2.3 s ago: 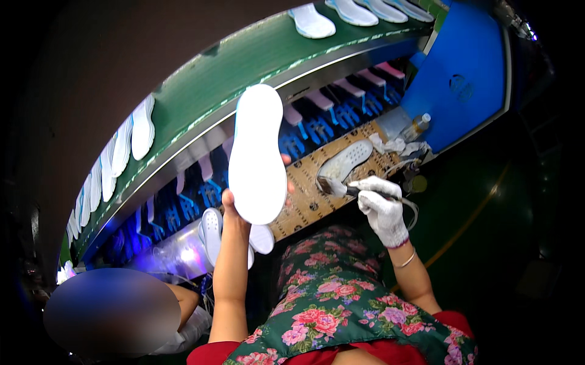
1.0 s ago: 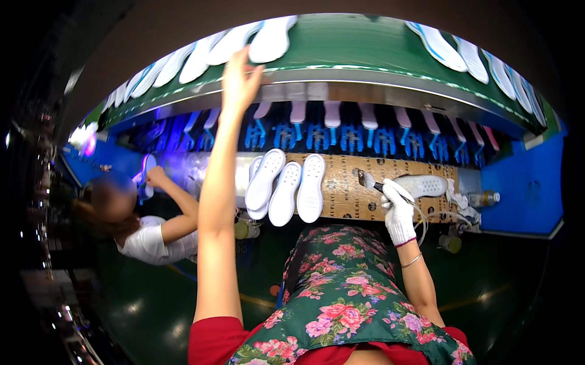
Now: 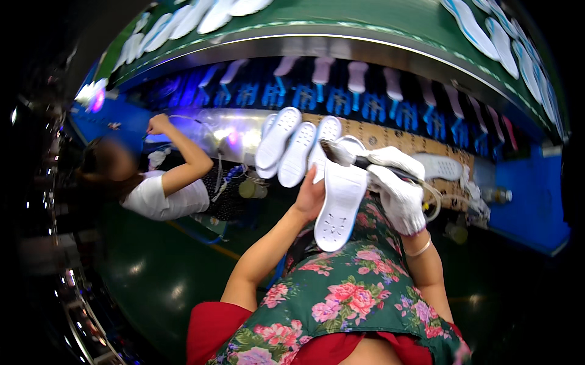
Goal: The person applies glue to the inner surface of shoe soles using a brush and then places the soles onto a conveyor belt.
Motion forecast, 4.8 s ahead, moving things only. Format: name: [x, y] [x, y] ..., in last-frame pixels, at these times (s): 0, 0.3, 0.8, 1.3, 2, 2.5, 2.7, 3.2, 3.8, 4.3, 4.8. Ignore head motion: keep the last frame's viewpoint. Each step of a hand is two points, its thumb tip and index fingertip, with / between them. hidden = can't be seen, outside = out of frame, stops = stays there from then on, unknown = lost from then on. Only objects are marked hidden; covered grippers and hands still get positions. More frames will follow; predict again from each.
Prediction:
glue brush with feed tube: [360, 162] [367, 157] [350, 166] [352, 153] [329, 191] [336, 180] [329, 194] [377, 158] [400, 113] [381, 128] [375, 146]
white shoe sole with blue trim: [342, 196] [337, 175] [339, 170] [332, 152] [308, 127] [329, 117] [340, 123] [368, 85] [341, 95] [350, 142] [354, 144]
left hand: [312, 161]/[349, 164] [303, 157]/[359, 169] [307, 153]/[353, 148] [297, 139]/[341, 131] [267, 121]/[334, 127] [289, 97]/[350, 114] [305, 93]/[363, 119] [341, 48]/[382, 63] [305, 90]/[352, 77] [317, 144]/[353, 134] [333, 150]/[361, 143]
right hand: [372, 172]/[368, 163] [370, 171]/[371, 156] [354, 175]/[352, 160] [355, 174]/[349, 163] [331, 205]/[326, 195] [334, 203]/[329, 193] [332, 209]/[327, 200] [389, 158]/[383, 149] [413, 119]/[409, 105] [383, 151]/[387, 132] [357, 176]/[366, 148]

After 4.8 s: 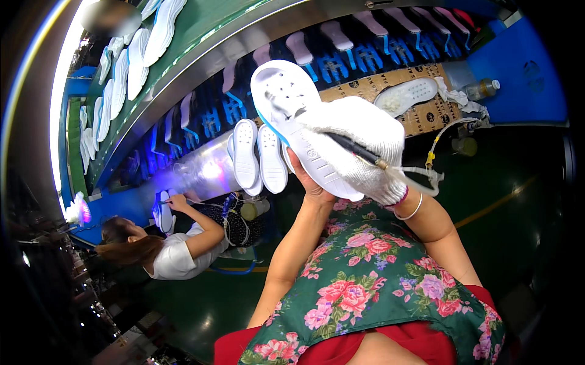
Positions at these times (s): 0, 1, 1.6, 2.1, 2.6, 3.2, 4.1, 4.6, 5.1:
glue brush with feed tube: [315, 126] [305, 139] [317, 160] [325, 181] [325, 176] [407, 132] [396, 144] [373, 140] [355, 130]
white shoe sole with blue trim: [302, 130] [273, 110] [279, 95] [297, 92] [317, 90] [329, 96] outside stops
left hand: [284, 149]/[312, 122] [246, 129]/[289, 89] [249, 120]/[302, 82] [243, 105]/[320, 84] [260, 97]/[329, 83] [279, 115]/[340, 85] outside outside [151, 73]/[146, 68]
right hand: [315, 164]/[306, 134] [318, 165]/[310, 149] [328, 176]/[321, 166] [336, 192]/[330, 185] [336, 187]/[332, 176] [416, 143]/[411, 129] [402, 146]/[400, 139] [380, 141]/[378, 134] [362, 129]/[360, 121]

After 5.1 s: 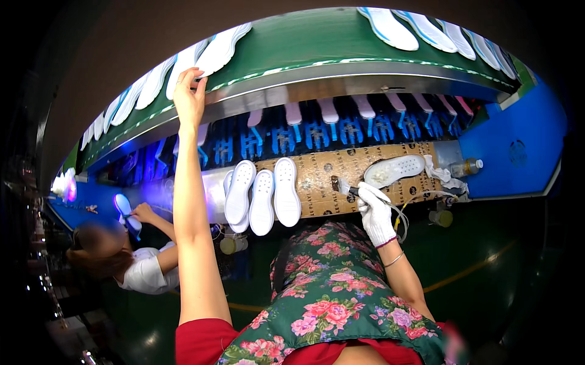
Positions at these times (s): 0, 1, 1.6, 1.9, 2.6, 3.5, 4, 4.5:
glue brush with feed tube: [356, 192] [314, 192] [294, 190] [282, 201] [281, 212] [287, 233] [298, 216] [340, 127]
white shoe sole with blue trim: [220, 50] [300, 214] [292, 200] [284, 193] [261, 176] [275, 159] [302, 156] [249, 96]
left hand: [202, 81]/[199, 74] [265, 199]/[323, 202] [258, 188]/[303, 173] [251, 183]/[292, 167] [224, 174]/[288, 166] [237, 141]/[298, 147] [270, 123]/[315, 141] [208, 97]/[258, 73]
right hand: [363, 191]/[362, 185] [320, 200]/[318, 188] [304, 201]/[297, 188] [297, 210]/[289, 201] [294, 223]/[286, 213] [296, 241]/[287, 233] [302, 219]/[297, 213] [357, 126]/[347, 118]

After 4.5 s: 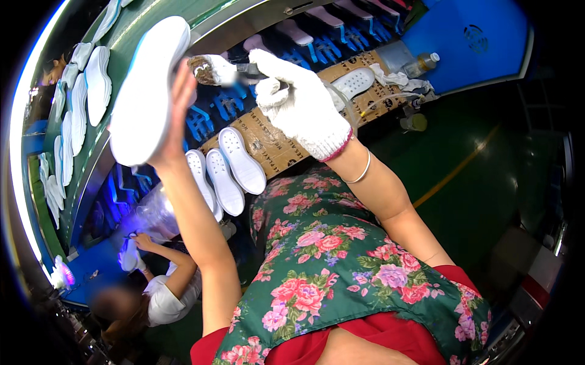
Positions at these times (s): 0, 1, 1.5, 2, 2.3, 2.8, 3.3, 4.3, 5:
glue brush with feed tube: [249, 70] [232, 132] [234, 140] [244, 139] [247, 148] [257, 175] [259, 172] [327, 118] [307, 133]
white shoe sole with blue trim: [149, 91] [241, 136] [233, 123] [211, 113] [205, 114] [216, 105] [250, 100] [230, 109] outside
left hand: [112, 116]/[147, 64] [225, 155]/[255, 123] [211, 145]/[248, 106] [191, 140]/[233, 95] [183, 140]/[227, 95] [173, 128]/[244, 93] [180, 107]/[267, 93] [186, 154]/[244, 96] [122, 92]/[97, 83]
right hand: [268, 60]/[254, 57] [254, 150]/[240, 131] [259, 161]/[251, 133] [259, 166]/[247, 146] [258, 171]/[244, 158] [267, 187]/[258, 178] [272, 191]/[259, 186] [337, 127]/[328, 113] [310, 133]/[307, 125]

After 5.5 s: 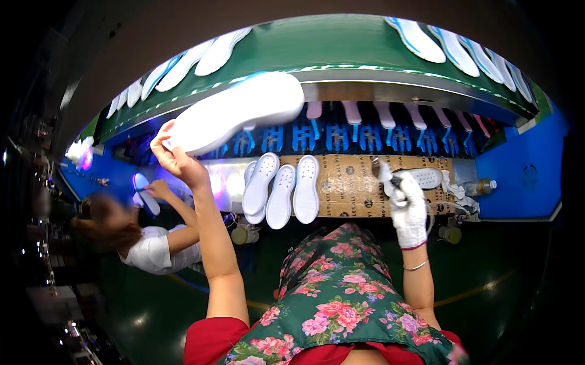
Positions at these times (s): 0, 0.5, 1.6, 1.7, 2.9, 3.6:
glue brush with feed tube: [395, 182] [335, 184] [321, 204] [322, 204] [316, 226] [323, 213]
white shoe sole with blue trim: [233, 111] [328, 220] [313, 196] [312, 195] [300, 159] [335, 165]
left hand: [180, 133]/[173, 129] [301, 192]/[335, 192] [281, 182]/[315, 169] [280, 182]/[312, 169] [255, 143]/[316, 140] [317, 133]/[344, 150]
right hand: [404, 182]/[401, 175] [348, 192]/[345, 182] [330, 216]/[325, 206] [331, 219]/[327, 209] [321, 240]/[316, 234] [327, 225]/[322, 219]

